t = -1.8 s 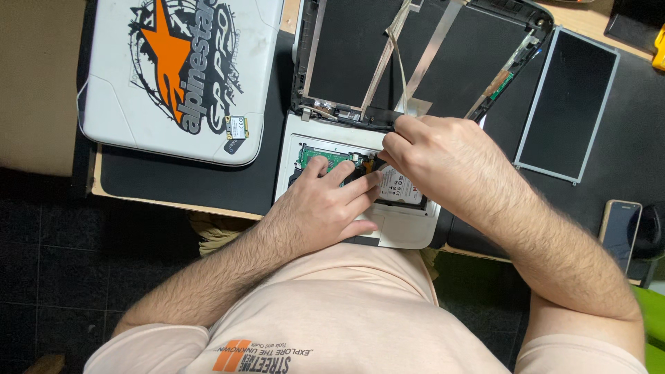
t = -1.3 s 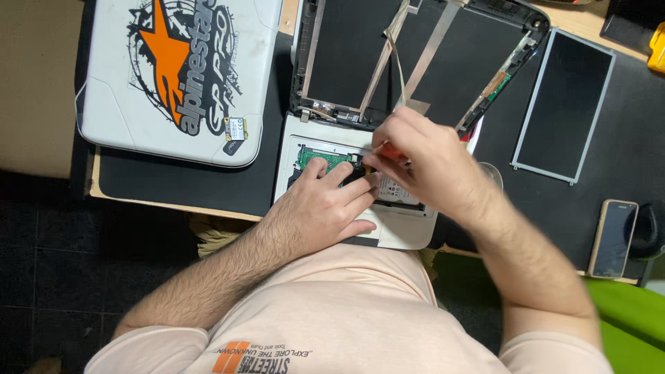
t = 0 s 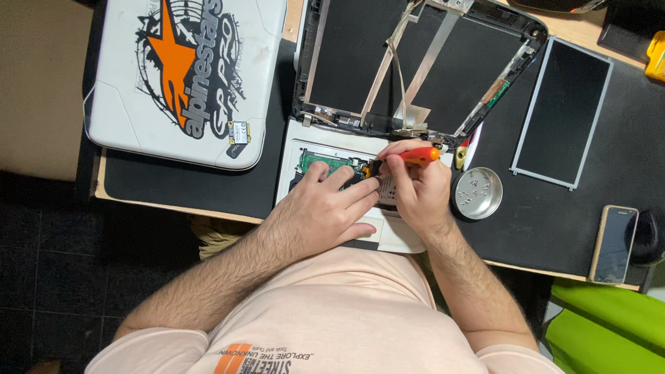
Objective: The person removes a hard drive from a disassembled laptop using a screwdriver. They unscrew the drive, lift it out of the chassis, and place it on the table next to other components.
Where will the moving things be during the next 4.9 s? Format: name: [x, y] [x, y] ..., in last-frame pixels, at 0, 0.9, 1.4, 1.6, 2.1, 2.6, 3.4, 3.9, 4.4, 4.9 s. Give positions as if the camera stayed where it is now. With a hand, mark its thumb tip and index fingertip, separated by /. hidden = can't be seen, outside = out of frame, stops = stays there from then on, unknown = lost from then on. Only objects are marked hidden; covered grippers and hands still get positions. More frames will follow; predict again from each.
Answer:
orange and red screwdriver: [412, 157] [411, 156] [413, 156] [423, 159] [382, 192] [370, 181] [367, 173] [391, 186] [458, 179] [479, 182]
left hand: [378, 229]/[376, 194] [378, 230]/[374, 194] [378, 229]/[376, 194] [378, 229]/[375, 195] [376, 228]/[362, 205] [373, 226]/[368, 200] [373, 225]/[368, 200] [375, 225]/[366, 202] [376, 224]/[365, 202] [360, 193]/[343, 200]
right hand: [393, 151]/[391, 154] [392, 150]/[391, 153] [393, 151]/[391, 153] [400, 153]/[398, 155] [380, 161]/[380, 166] [375, 173]/[382, 164] [373, 174]/[380, 162] [380, 169]/[380, 162] [430, 173]/[442, 168] [466, 170]/[485, 167]

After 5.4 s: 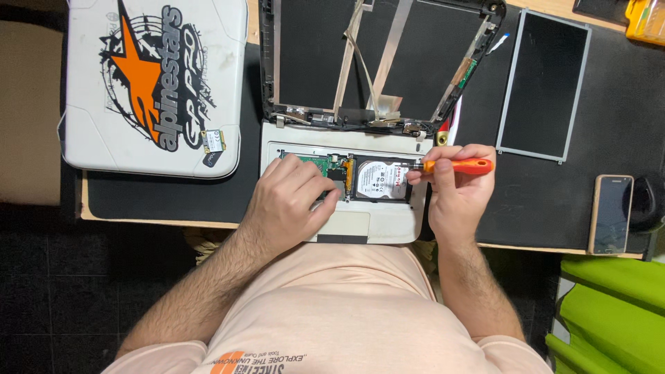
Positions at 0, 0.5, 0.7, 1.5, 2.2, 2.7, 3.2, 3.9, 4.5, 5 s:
orange and red screwdriver: [457, 166] [359, 204] [365, 200] [316, 171] [304, 159] [303, 159] [341, 166] [376, 158] [297, 156] [295, 155]
laptop hard drive with white label: [382, 180] [382, 180] [382, 180] [389, 181] [402, 212] [380, 216] [393, 205] [395, 200] [388, 182] [384, 181]
left hand: [337, 186]/[331, 191] [355, 213]/[349, 191] [347, 206]/[343, 191] [309, 181]/[297, 190] [314, 175]/[293, 186] [313, 174]/[294, 184] [330, 173]/[327, 167] [342, 166]/[339, 165] [314, 164]/[288, 174] [314, 165]/[290, 173]
right hand: [444, 157]/[462, 155] [356, 206]/[354, 208] [378, 199]/[388, 188] [414, 175]/[429, 178] [422, 209]/[435, 187] [402, 220]/[408, 195] [420, 204]/[423, 182] [422, 202]/[425, 179] [416, 180]/[416, 161] [409, 184]/[409, 161]

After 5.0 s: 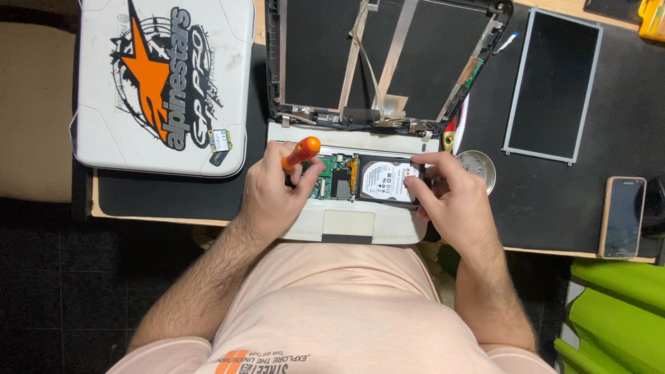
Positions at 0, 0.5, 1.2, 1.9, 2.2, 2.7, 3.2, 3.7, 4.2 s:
orange and red screwdriver: [300, 153] [292, 145] [356, 180] [413, 168] [412, 166] [412, 165] [428, 158] [398, 152] [399, 153]
left hand: [319, 163]/[295, 171] [317, 162]/[301, 160] [346, 183]/[340, 178] [339, 163]/[320, 157] [340, 160]/[320, 156] [341, 164]/[323, 153] [346, 179]/[341, 166] [367, 216]/[360, 193] [366, 214]/[359, 191]
right hand: [414, 182]/[415, 160] [403, 183]/[411, 155] [336, 186]/[336, 173] [398, 169]/[415, 159] [396, 168]/[414, 158] [396, 168]/[413, 156] [406, 157]/[425, 149] [375, 149]/[391, 142] [376, 148]/[392, 143]

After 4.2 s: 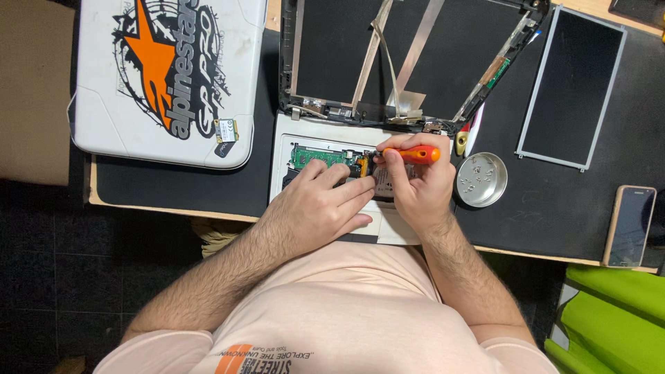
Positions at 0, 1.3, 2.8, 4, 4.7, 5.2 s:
left hand: [375, 217]/[368, 192] [376, 214]/[366, 190] [387, 147]/[379, 118] [341, 195]/[343, 153] [347, 202]/[344, 161] [344, 199]/[343, 161]
right hand: [389, 148]/[406, 144] [387, 151]/[402, 150] [390, 153]/[391, 136] [387, 149]/[386, 156] [389, 144]/[387, 154] [382, 146]/[377, 151]

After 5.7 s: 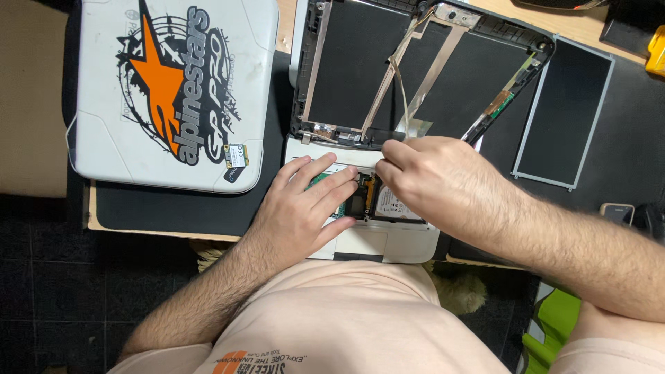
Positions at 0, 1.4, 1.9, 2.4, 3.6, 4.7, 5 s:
orange and red screwdriver: hidden [437, 189] [422, 182] stops
left hand: [353, 219]/[353, 186] [354, 217]/[351, 187] [356, 216]/[354, 187] [355, 215]/[354, 188] [367, 205]/[361, 183] stops
right hand: [402, 168]/[398, 177] [420, 185]/[421, 184] [414, 176]/[431, 175] stops

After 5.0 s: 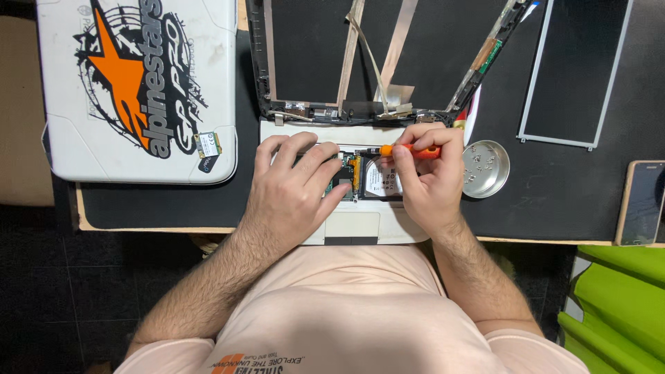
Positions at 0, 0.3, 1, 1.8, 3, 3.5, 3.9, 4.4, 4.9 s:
orange and red screwdriver: [410, 152] [413, 147] [417, 150] [417, 146] [459, 180] [481, 188] [515, 205] [501, 207] [473, 211]
laptop hard drive with white label: [386, 178] [386, 178] [386, 178] [386, 178] [386, 178] [407, 180] [440, 188] [425, 197] [405, 218]
left hand: [349, 181]/[336, 164] [352, 179]/[339, 160] [354, 177]/[341, 159] [354, 162]/[346, 157] [332, 183]/[322, 190] [325, 187]/[327, 190] [294, 161]/[291, 159] [329, 171]/[332, 160] [342, 170]/[345, 157]
right hand: [401, 146]/[420, 149] [403, 140]/[424, 142] [405, 142]/[426, 146] [407, 137]/[425, 139] [437, 173]/[447, 176] [457, 174]/[459, 193] [494, 193]/[498, 208] [480, 200]/[483, 214] [453, 207]/[460, 219]

